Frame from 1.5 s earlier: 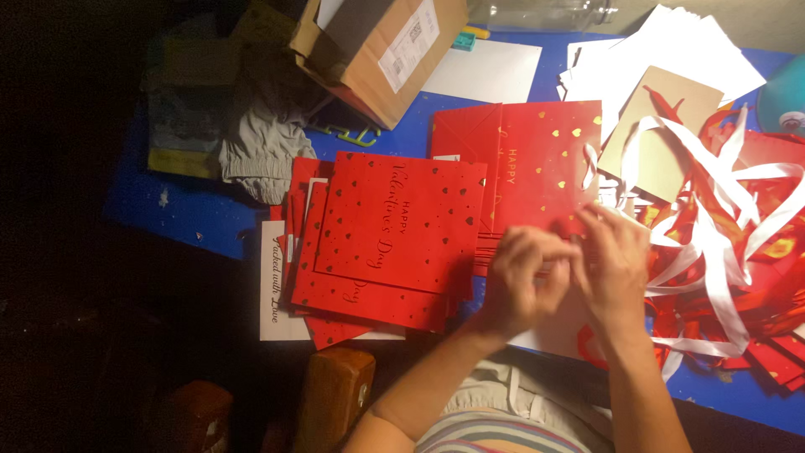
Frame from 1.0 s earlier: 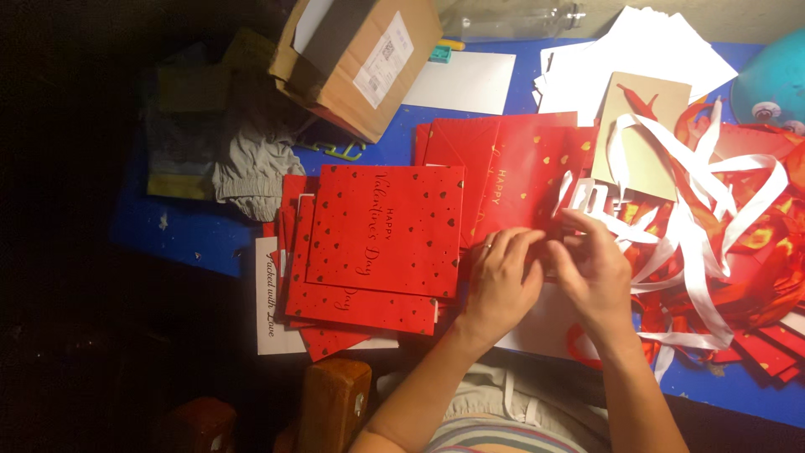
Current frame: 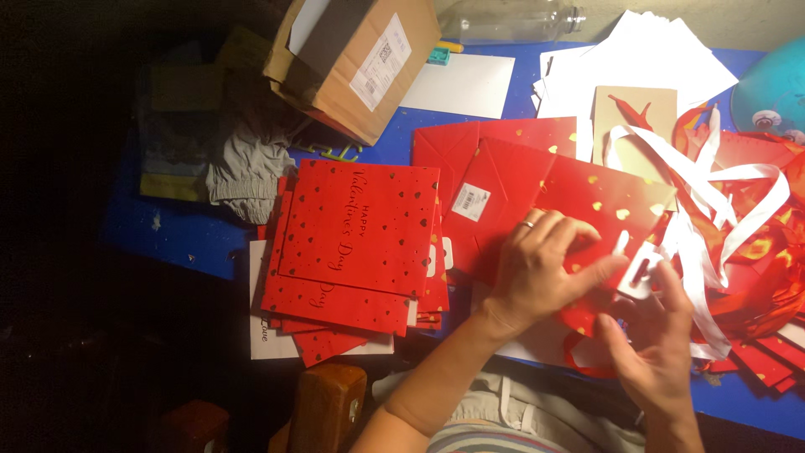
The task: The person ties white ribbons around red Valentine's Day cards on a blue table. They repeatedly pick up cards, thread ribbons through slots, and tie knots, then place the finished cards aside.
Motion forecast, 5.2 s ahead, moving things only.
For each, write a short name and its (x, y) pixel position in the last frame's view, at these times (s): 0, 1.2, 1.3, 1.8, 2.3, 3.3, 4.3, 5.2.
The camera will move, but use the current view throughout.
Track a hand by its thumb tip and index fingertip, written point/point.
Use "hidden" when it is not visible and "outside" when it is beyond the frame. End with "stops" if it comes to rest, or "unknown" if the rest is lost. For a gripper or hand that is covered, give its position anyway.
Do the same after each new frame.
red Valentine's gift bag with hearts: (553, 233) (496, 239) (497, 238) (493, 239) (507, 248) (487, 240) stops
white ribbon handle: (620, 244) (554, 244) (559, 246) (551, 249) (544, 263) (541, 253) (536, 237) (531, 237)
left hand: (620, 258)/(590, 240) (550, 246)/(538, 244) (554, 252)/(541, 250) (552, 240)/(540, 238) (542, 264)/(533, 261) (532, 262)/(519, 265) (544, 229)/(539, 220) (530, 226)/(529, 220)
right hand: (603, 322)/(663, 265) (597, 276)/(589, 246) (607, 262)/(602, 227) (559, 249)/(566, 213) (559, 269)/(559, 272) (563, 254)/(569, 223) (559, 251)/(558, 232) (559, 253)/(555, 233)

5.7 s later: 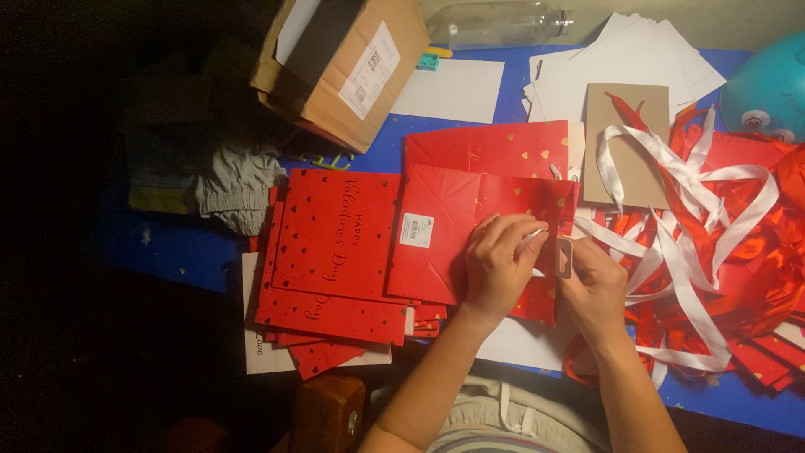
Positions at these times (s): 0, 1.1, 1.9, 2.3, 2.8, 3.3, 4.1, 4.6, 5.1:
white ribbon handle: (532, 242) (520, 243) (532, 273) (531, 262) (526, 267) (522, 260) (504, 249) stops
left hand: (542, 233)/(539, 223) (531, 238)/(520, 236) (539, 236)/(534, 234) (548, 252)/(542, 242) (545, 252)/(543, 245) (526, 240)/(521, 233) (542, 268)/(524, 266) (535, 267)/(516, 270) (538, 271)/(517, 270)
right hand: (552, 253)/(552, 240) (562, 251)/(557, 231) (555, 250)/(555, 229) (559, 255)/(561, 238) (560, 257)/(564, 247) (569, 249)/(569, 238) (560, 281)/(553, 255) (543, 285)/(543, 268) (542, 285)/(544, 268)

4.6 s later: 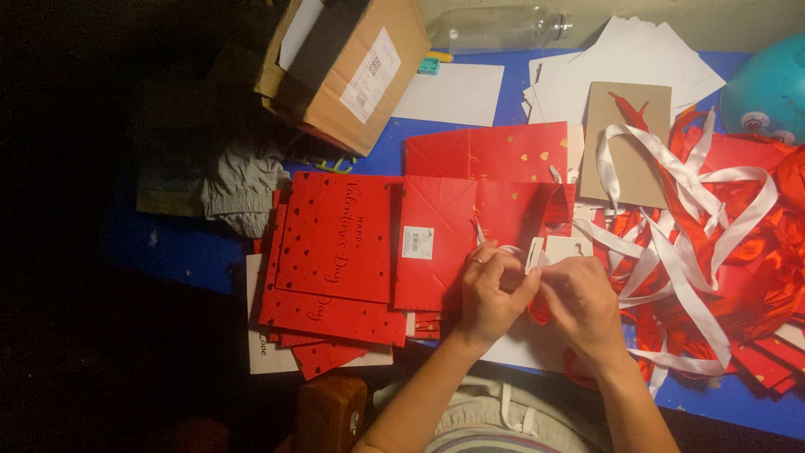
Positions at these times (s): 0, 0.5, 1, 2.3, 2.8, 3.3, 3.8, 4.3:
white ribbon handle: (506, 249) (506, 249) (510, 251) (555, 277) (557, 280) (584, 279) (570, 285) (564, 288)
left hand: (537, 269)/(517, 272) (539, 273)/(518, 272) (542, 276)/(521, 275) (547, 278)/(524, 282) (552, 281)/(527, 282) (540, 283)/(540, 281) (537, 276)/(531, 273) (525, 283)/(533, 280)
right hand: (545, 287)/(545, 270) (544, 287)/(545, 270) (555, 280)/(559, 261) (549, 290)/(552, 269) (552, 292)/(554, 271) (570, 276)/(577, 267) (558, 283)/(558, 271) (558, 290)/(555, 270)

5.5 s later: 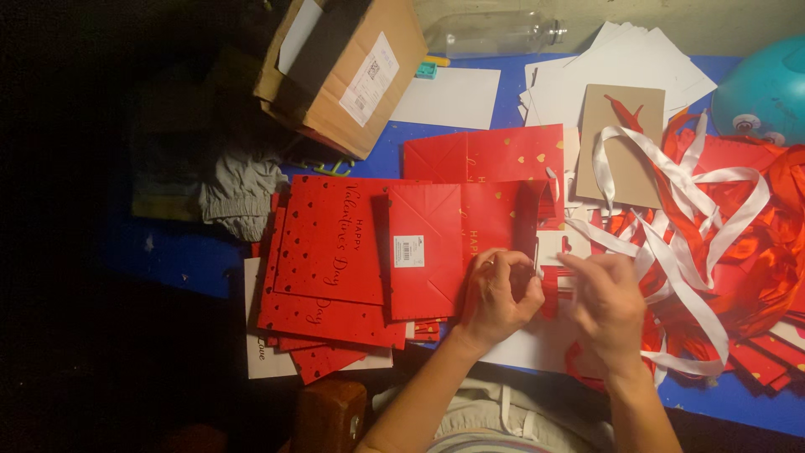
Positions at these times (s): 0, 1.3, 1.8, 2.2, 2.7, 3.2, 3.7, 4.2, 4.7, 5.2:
red Valentine's gift bag with hearts: (469, 250) (467, 253) (465, 261) (493, 219) (465, 246) (462, 245) stops
white ribbon handle: (569, 287) (585, 283) hidden hidden hidden hidden hidden hidden hidden hidden
white ribbon handle: hidden hidden hidden (550, 260) (532, 272) (511, 285) (510, 274) (498, 263) (493, 256) (493, 255)
left hand: (538, 278)/(526, 260) (520, 285)/(511, 264) (495, 291)/(488, 268) (529, 293)/(526, 288) (530, 261)/(517, 259) (517, 266)/(503, 268) (509, 260)/(500, 260) (497, 248)/(491, 246) (496, 240)/(493, 237) (501, 242)/(495, 241)
right hand: (579, 290)/(565, 258) (612, 281)/(600, 257) (539, 286)/(538, 277) (552, 265)/(554, 281) (561, 270)/(545, 242) (530, 275)/(526, 271) (534, 268)/(527, 251) (536, 270)/(529, 262) stops

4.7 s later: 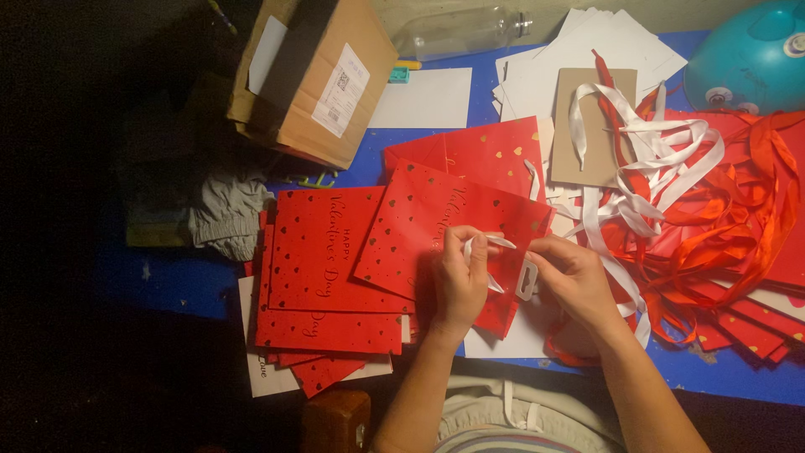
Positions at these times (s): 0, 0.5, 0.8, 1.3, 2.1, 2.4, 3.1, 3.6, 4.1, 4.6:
red Valentine's gift bag with hearts: (453, 244) (452, 244) (452, 245) (452, 245) (453, 245) (453, 245) (453, 245) (450, 247) (453, 211) (451, 212)
white ribbon handle: (487, 252) (487, 250) (487, 232) (496, 250) (493, 250) (494, 258) (495, 258) (486, 254) (473, 218) (473, 220)
left hand: (488, 235)/(485, 232) (493, 237)/(488, 236) (509, 249)/(501, 219) (491, 235)/(486, 232) (512, 248)/(501, 232) (516, 247)/(508, 245) (515, 247)/(511, 241) (484, 245)/(475, 232) (505, 267)/(497, 249) (511, 253)/(495, 252)
right hand: (530, 258)/(527, 256) (530, 258)/(526, 250) (532, 258)/(529, 252) (531, 256)/(529, 248) (533, 258)/(529, 252) (534, 256)/(530, 249) (531, 255)/(529, 245) (527, 259)/(524, 249) (530, 266)/(522, 237) (514, 272)/(513, 255)

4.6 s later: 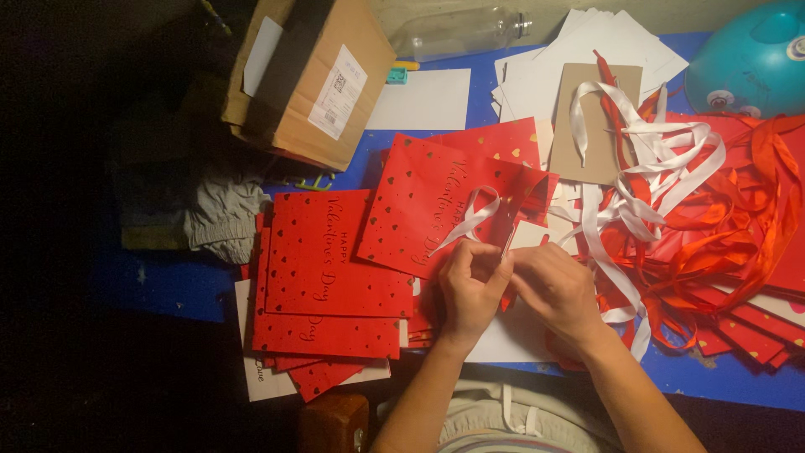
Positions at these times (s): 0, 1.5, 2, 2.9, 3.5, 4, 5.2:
white ribbon handle: (472, 221) (491, 223) (489, 233) (462, 230) (460, 227) (459, 230) (468, 239)
right hand: (512, 274)/(512, 257) (517, 268)/(518, 259) (517, 266)/(519, 251) (514, 268)/(519, 257) (521, 259)/(528, 251) stops

